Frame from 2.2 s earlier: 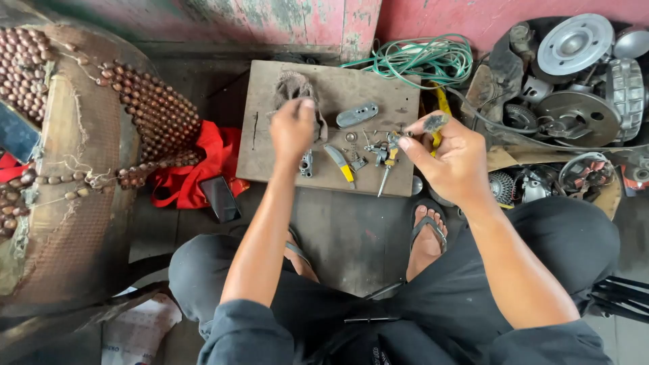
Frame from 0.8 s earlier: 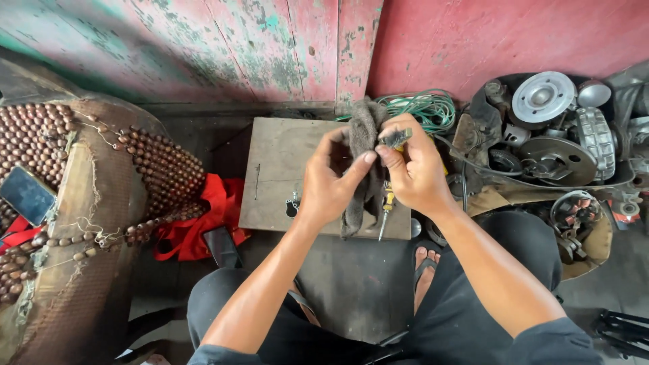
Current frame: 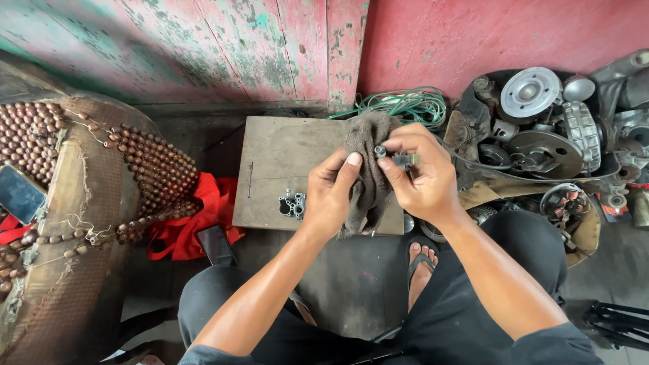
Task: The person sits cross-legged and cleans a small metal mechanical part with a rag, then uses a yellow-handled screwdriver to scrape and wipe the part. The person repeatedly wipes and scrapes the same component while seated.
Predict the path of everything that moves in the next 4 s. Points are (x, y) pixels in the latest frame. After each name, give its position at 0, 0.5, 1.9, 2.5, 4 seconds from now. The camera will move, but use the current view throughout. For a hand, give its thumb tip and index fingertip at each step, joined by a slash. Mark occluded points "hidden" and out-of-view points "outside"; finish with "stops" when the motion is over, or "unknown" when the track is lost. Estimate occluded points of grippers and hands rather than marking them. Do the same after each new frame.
gray-brown rag: (370, 167) (376, 190) (380, 150) (374, 152) (372, 163)
yellow-handled wire brush: (409, 163) (419, 178) (426, 187) (421, 188) (406, 202)
small metal part with spring: (380, 152) (393, 163) (392, 173) (384, 170) (378, 176)
left hand: (351, 158)/(362, 170) (360, 158)/(365, 184) (377, 170)/(384, 162) (372, 172)/(382, 166) (367, 177)/(371, 182)
right hand: (381, 154)/(386, 143) (398, 167)/(402, 156) (392, 175)/(399, 170) (394, 168)/(394, 164) (389, 181)/(386, 170)

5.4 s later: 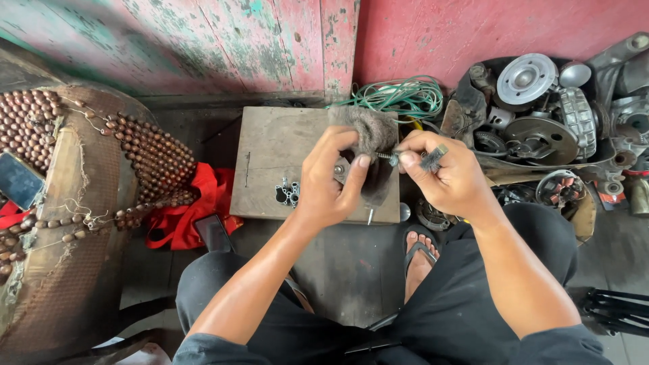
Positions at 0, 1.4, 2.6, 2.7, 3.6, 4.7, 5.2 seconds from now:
gray-brown rag: (372, 137) (386, 133) (379, 153) (378, 152) (378, 153) (376, 164) (375, 168)
yellow-handled wire brush: (430, 162) (421, 157) (414, 171) (415, 171) (418, 167) stops
left hand: (363, 156)/(360, 143) (369, 155)/(383, 136) (380, 173)/(374, 164) (380, 173)/(375, 165) (382, 170)/(376, 156) (378, 170)/(373, 157) (376, 168)/(378, 162)
right hand: (403, 152)/(397, 157) (403, 140)/(398, 158) (394, 155)/(392, 179) (394, 157)/(391, 179) (401, 151)/(395, 169) stops

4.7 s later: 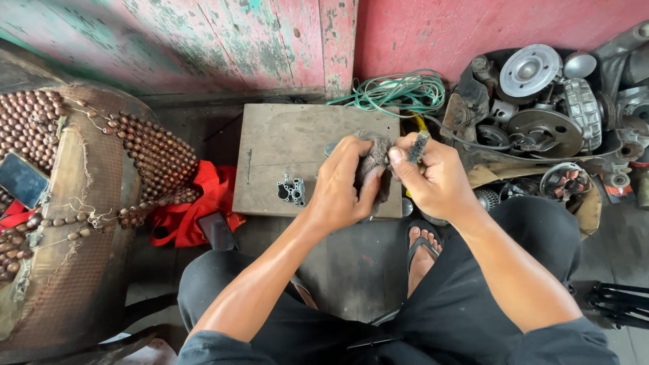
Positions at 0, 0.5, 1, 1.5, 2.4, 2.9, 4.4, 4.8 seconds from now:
gray-brown rag: (376, 158) (375, 162) (377, 181) (369, 186) (296, 114) (308, 126) stops
yellow-handled wire brush: (416, 158) (417, 159) (419, 166) (418, 153) (417, 146) (402, 154) (421, 148) (419, 155)
small metal part with spring: (387, 159) (386, 159) (388, 158) (390, 152) (384, 134) (374, 144) (373, 156) (386, 159)
left hand: (379, 165)/(373, 152) (377, 163)/(378, 157) (374, 152)/(377, 155) (374, 151)/(364, 155) (279, 82)/(264, 78) (356, 136)/(360, 128) (380, 165)/(374, 147) (378, 171)/(386, 148)
right hand: (396, 150)/(394, 167) (397, 150)/(395, 167) (396, 146)/(396, 162) (401, 140)/(396, 157) (399, 130)/(398, 157) (384, 136)/(378, 161) (409, 147)/(398, 141) (403, 157)/(396, 151)

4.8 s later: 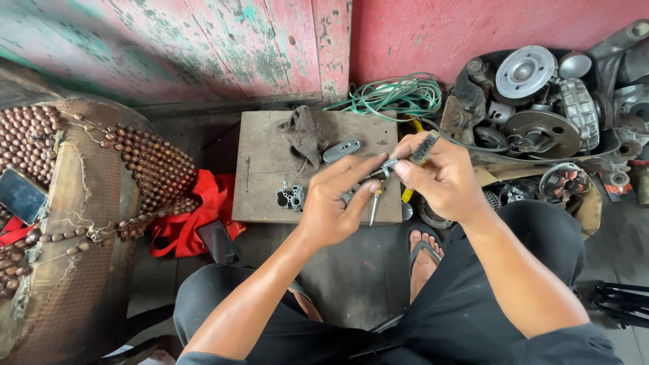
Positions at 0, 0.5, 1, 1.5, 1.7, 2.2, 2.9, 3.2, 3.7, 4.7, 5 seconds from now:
yellow-handled wire brush: (417, 163) (417, 171) (416, 171) (420, 170) (422, 171) (432, 171) (425, 180) (426, 172) (422, 162) (416, 166) (413, 170)
small metal part with spring: (383, 168) (392, 191) (385, 188) (384, 185) (382, 187) (384, 191) (385, 191) (383, 193) (378, 187) (384, 190) (383, 192)
left hand: (376, 181)/(383, 159) (390, 206)/(400, 181) (390, 194)/(389, 171) (393, 187)/(390, 173) (388, 189)/(388, 175) (387, 192)/(386, 182) (388, 196)/(388, 186) (389, 195)/(388, 185) (387, 187)/(384, 178) (387, 193)/(388, 184) (389, 197)/(391, 186)
right hand: (400, 166)/(394, 160) (403, 175)/(395, 177) (399, 170)/(394, 169) (395, 170)/(394, 172) (395, 171)/(393, 173) (408, 166)/(406, 164) (396, 179)/(397, 178) (401, 181)/(407, 163) (418, 164)/(428, 154) (401, 178)/(411, 160) (400, 181)/(413, 167)

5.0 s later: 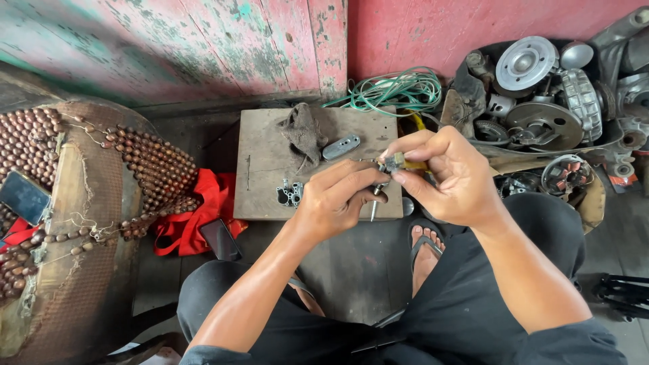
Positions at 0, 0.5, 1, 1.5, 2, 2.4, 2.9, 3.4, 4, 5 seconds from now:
yellow-handled wire brush: (409, 164) (432, 149) (408, 162) (419, 155) (419, 159) (407, 162) (407, 163) (432, 147) (417, 144) (403, 155)
small metal part with spring: (378, 187) (375, 185) (374, 181) (374, 183) (373, 182) (375, 182) (374, 183) (369, 175) (352, 160) (374, 175)
left hand: (385, 191)/(387, 180) (381, 183)/(385, 175) (377, 182)/(382, 172) (378, 179)/(384, 174) (379, 182)/(383, 173) (382, 183)/(385, 173) (379, 185)/(382, 174) (377, 189)/(372, 167) (335, 174)/(356, 150) (375, 197)/(374, 154)
right hand: (395, 176)/(409, 161) (418, 147)/(418, 151) (413, 163)/(414, 171) (415, 158)/(418, 160) (414, 153)/(414, 156) (400, 157)/(403, 162) (403, 161)/(405, 167) (429, 143)/(430, 147) (415, 149)/(421, 143) (396, 174)/(413, 153)

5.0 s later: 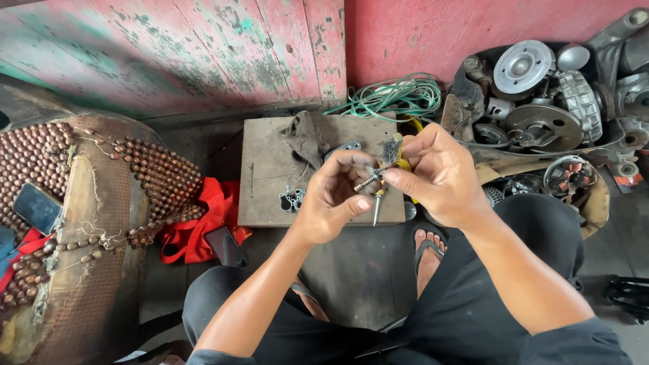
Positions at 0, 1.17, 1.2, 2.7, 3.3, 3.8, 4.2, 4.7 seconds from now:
yellow-handled wire brush: (400, 158) (409, 166) (409, 166) (411, 151) (421, 160) (425, 152) (415, 146) (414, 143)
small metal part with spring: (371, 178) (379, 193) (379, 193) (369, 189) (368, 188) (367, 188) (365, 187) (359, 178)
left hand: (372, 200)/(371, 158) (388, 215)/(385, 190) (388, 214)/(384, 191) (384, 207)/(375, 189) (382, 204)/(374, 188) (380, 203)/(374, 187) (376, 203)/(371, 186) (365, 198)/(358, 168)
right hand: (392, 177)/(409, 157) (409, 179)/(415, 160) (410, 179)/(415, 160) (416, 150)/(421, 161) (413, 163)/(420, 175) (421, 153)/(426, 162) (418, 151)/(425, 152) (417, 155)/(422, 146)

